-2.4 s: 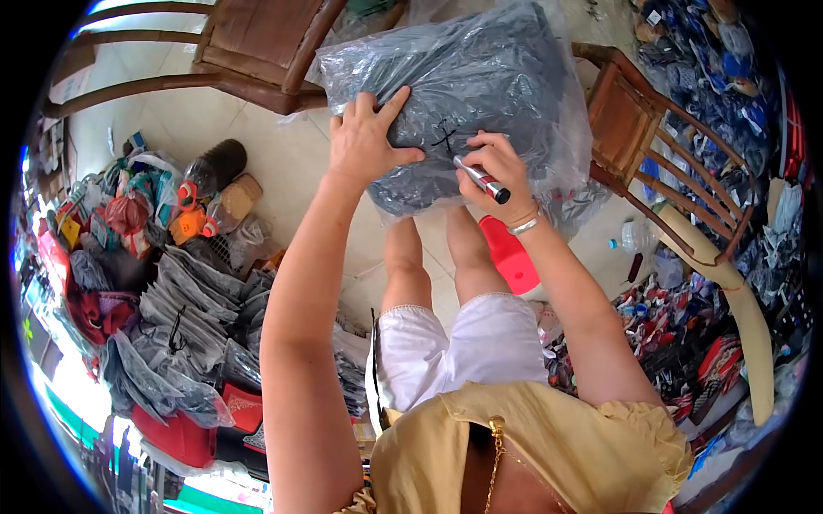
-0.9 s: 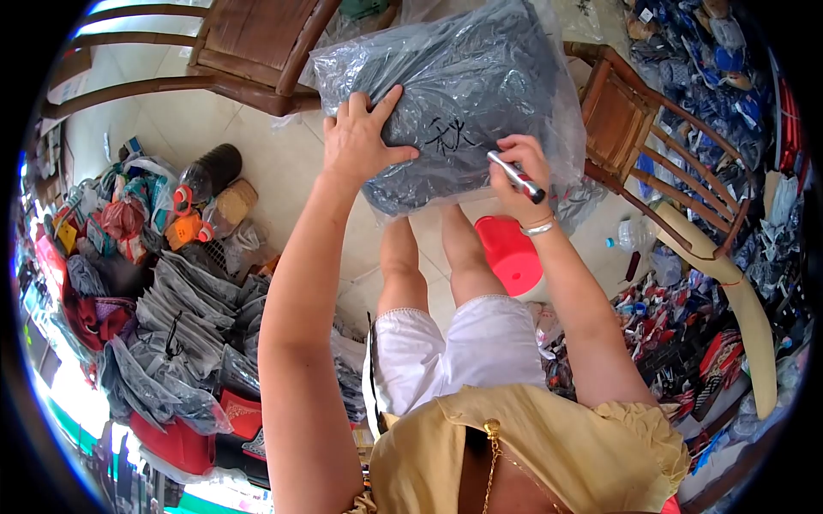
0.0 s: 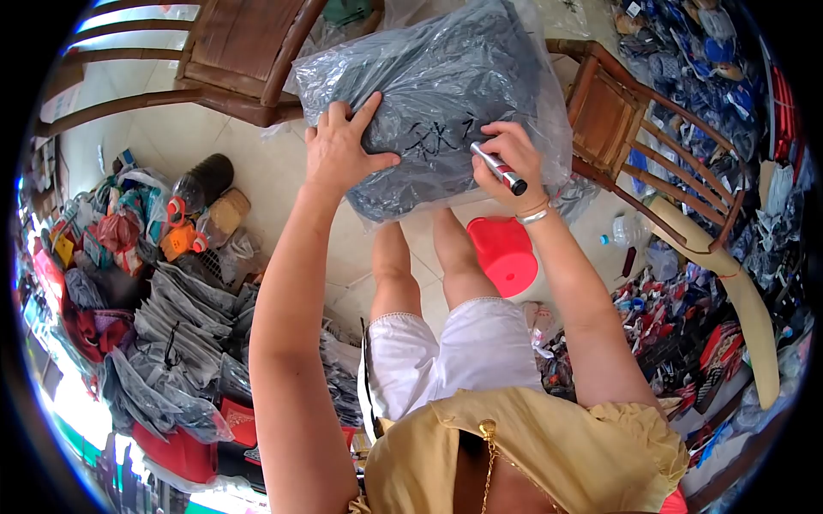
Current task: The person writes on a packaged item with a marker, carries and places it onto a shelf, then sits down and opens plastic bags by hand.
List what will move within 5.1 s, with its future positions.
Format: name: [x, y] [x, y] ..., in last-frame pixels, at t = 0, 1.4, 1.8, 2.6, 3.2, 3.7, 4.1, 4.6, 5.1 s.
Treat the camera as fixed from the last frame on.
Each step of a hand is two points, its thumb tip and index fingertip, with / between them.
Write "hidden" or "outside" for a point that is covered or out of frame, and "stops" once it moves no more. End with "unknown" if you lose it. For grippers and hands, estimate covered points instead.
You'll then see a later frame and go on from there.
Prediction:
black and white marker pen: [499, 168] [534, 158] [531, 166] [550, 200] [511, 278] [502, 298] [516, 378] [531, 449] [324, 148]
left hand: [389, 160]/[378, 95] [393, 161]/[378, 95] [393, 160]/[378, 95] [389, 163]/[367, 86] [447, 251]/[415, 201] [459, 296]/[457, 278] [476, 339]/[491, 332] [483, 397]/[503, 399] [295, 178]/[303, 179]
right hand: [480, 157]/[487, 149] [510, 146]/[518, 138] [512, 154]/[519, 147] [528, 196]/[537, 192] [468, 259]/[477, 246] [474, 288]/[474, 270] [507, 347]/[501, 337] [506, 403]/[503, 392] [506, 233]/[504, 217]

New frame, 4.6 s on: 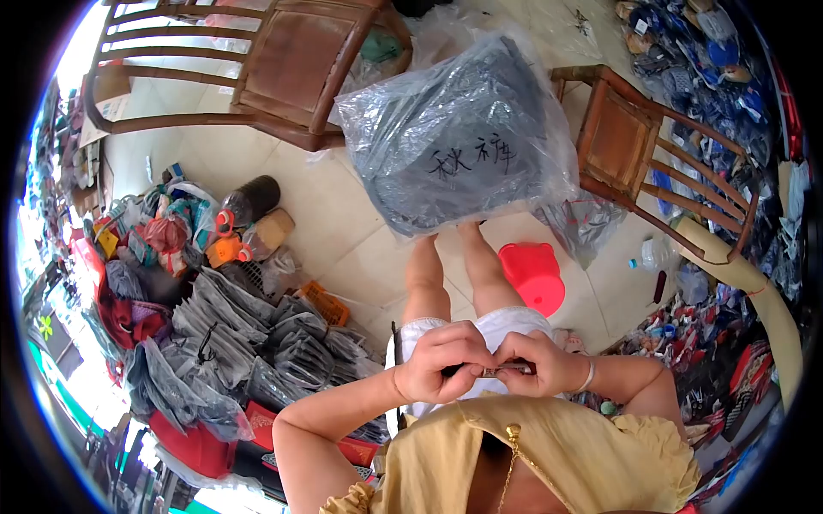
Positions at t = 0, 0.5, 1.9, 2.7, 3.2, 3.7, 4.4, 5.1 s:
grey clothes packed in clear plastic: [454, 134] [454, 134] [442, 225] [425, 453] [427, 489] [424, 500] [371, 511] [340, 506]
black and white marker pen: [490, 370] [361, 167] [256, 113] hidden hidden hidden hidden hidden
left hand: [476, 363]/[491, 363] [338, 191]/[345, 193] [364, 263]/[388, 247] unknown
right hand: [500, 377]/[496, 365] [512, 239]/[511, 227] [526, 145]/[508, 158] [378, 450]/[387, 440] [388, 486]/[396, 481] [401, 496]/[407, 493] [354, 504]/[359, 503] [324, 495]/[326, 494]

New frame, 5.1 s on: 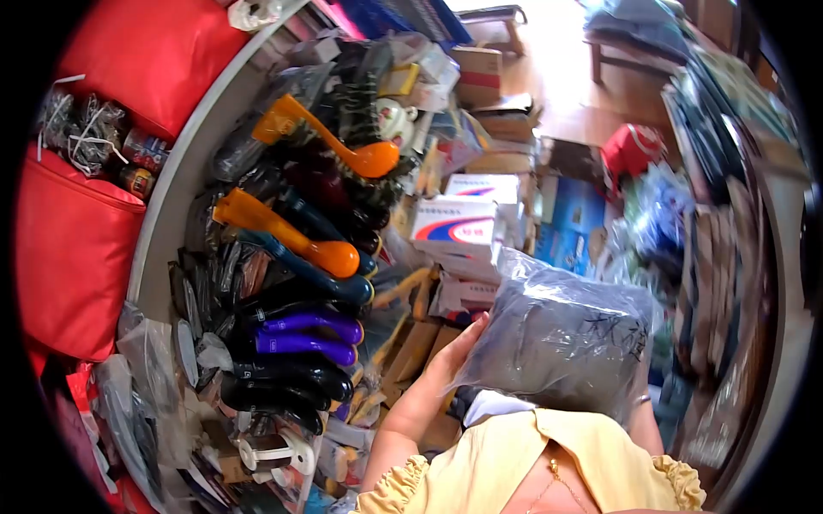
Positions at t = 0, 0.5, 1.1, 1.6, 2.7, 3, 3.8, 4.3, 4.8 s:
grey clothes packed in clear plastic: [561, 337] [460, 175] [249, 194] [219, 240] [215, 231] [206, 206] hidden hidden hidden
left hand: [478, 316]/[507, 325] [393, 265]/[399, 228] [194, 258]/[199, 243] [181, 250]/[186, 251] [205, 263]/[189, 257] [240, 269]/[226, 260] [546, 338]/[538, 348] [572, 397]/[564, 405] [598, 417]/[597, 416]
right hand: [631, 345]/[620, 339] [533, 167]/[521, 166] [309, 168]/[299, 161] [197, 199]/[197, 195] [357, 167]/[349, 168] [443, 193]/[440, 195] [400, 224]/[396, 232] [491, 381]/[490, 383] [464, 428]/[465, 426]

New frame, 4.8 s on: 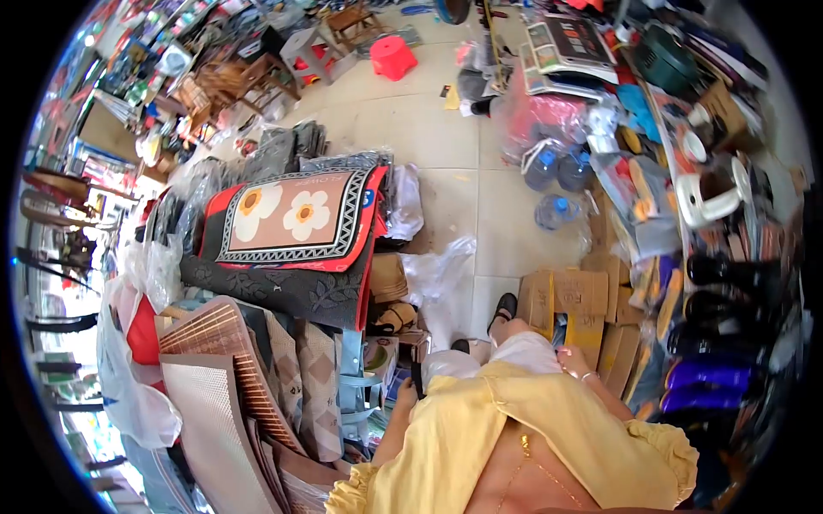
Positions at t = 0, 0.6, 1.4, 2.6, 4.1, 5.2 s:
plain clear zip bag: hidden [343, 66] [343, 66] [343, 66] [340, 59] [308, 28]
left hand: [419, 381]/[419, 377] [429, 284]/[429, 285] [402, 130]/[404, 134] [314, 28]/[313, 32] [304, 50]/[304, 48] [293, 48]/[294, 47]
right hand: [555, 355]/[554, 351] [564, 191]/[562, 193] [459, 39]/[458, 42] [351, 6]/[352, 9] [342, 43]/[343, 45] [324, 11]/[323, 12]

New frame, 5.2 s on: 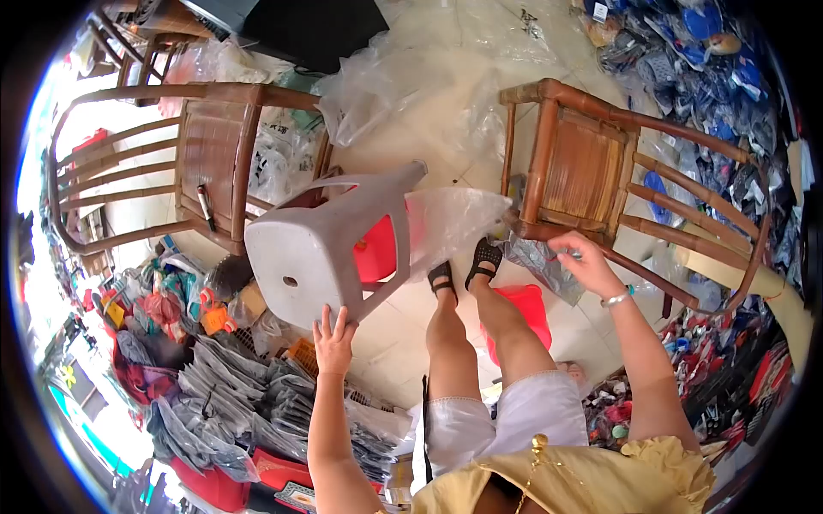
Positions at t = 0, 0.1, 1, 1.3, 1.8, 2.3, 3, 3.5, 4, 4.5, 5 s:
plain clear zip bag: [453, 221] [449, 217] [433, 269] [452, 262] [494, 261] [423, 242] [428, 54] [360, 73] [372, 88] [438, 107] [418, 113]
left hand: [347, 334]/[353, 325] [343, 337]/[348, 327] [333, 332]/[339, 326] [326, 317]/[333, 304] [325, 318]/[330, 307] [338, 324]/[343, 310] [373, 291]/[366, 275] [321, 119]/[308, 125] [340, 196]/[337, 202] [421, 199]/[407, 195] [368, 169]/[366, 169]
right hand: [558, 256]/[550, 245] [531, 238]/[528, 226] [455, 278]/[456, 277] [478, 273]/[479, 270] [522, 282]/[520, 279] [488, 283]/[478, 271] [481, 101]/[474, 95] [412, 110]/[402, 104] [411, 57]/[405, 56] outside outside

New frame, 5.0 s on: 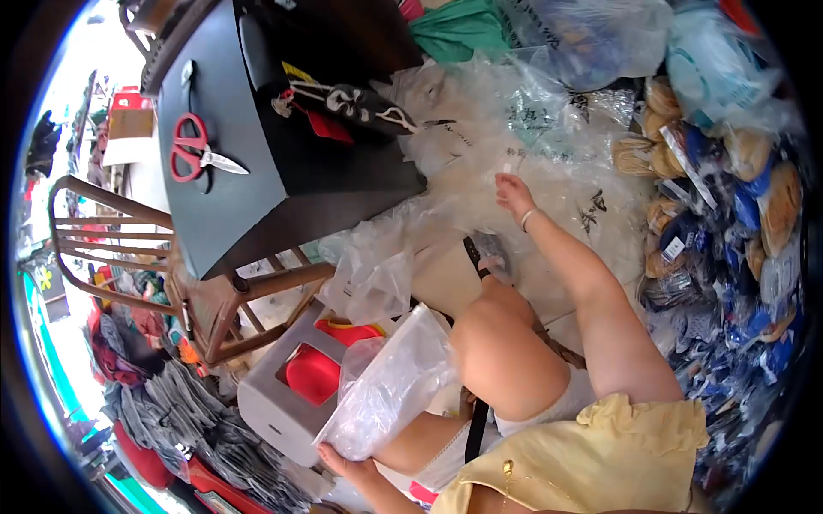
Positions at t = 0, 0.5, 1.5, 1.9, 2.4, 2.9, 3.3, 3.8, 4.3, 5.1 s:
plain clear zip bag: [388, 385] [386, 386] [376, 381] hidden hidden hidden outside outside outside hidden
clear plastic bag with black logo: [473, 154] [473, 154] [432, 193] [409, 447] [383, 508] [358, 475] outside [333, 512] [357, 483] [366, 500]
left hand: [318, 447]/[320, 432] [319, 447]/[320, 434] [326, 446]/[317, 440] [347, 446]/[361, 434] [374, 507]/[367, 503] [331, 496]/[323, 488] outside [319, 506]/[315, 505] [321, 492]/[320, 488] [391, 511]/[387, 513]
right hand: [494, 185]/[492, 181] [479, 186]/[470, 177] [437, 268]/[419, 246] outside [377, 512]/[347, 489] [300, 470]/[298, 466] outside outside [481, 495]/[479, 478] [394, 512]/outside

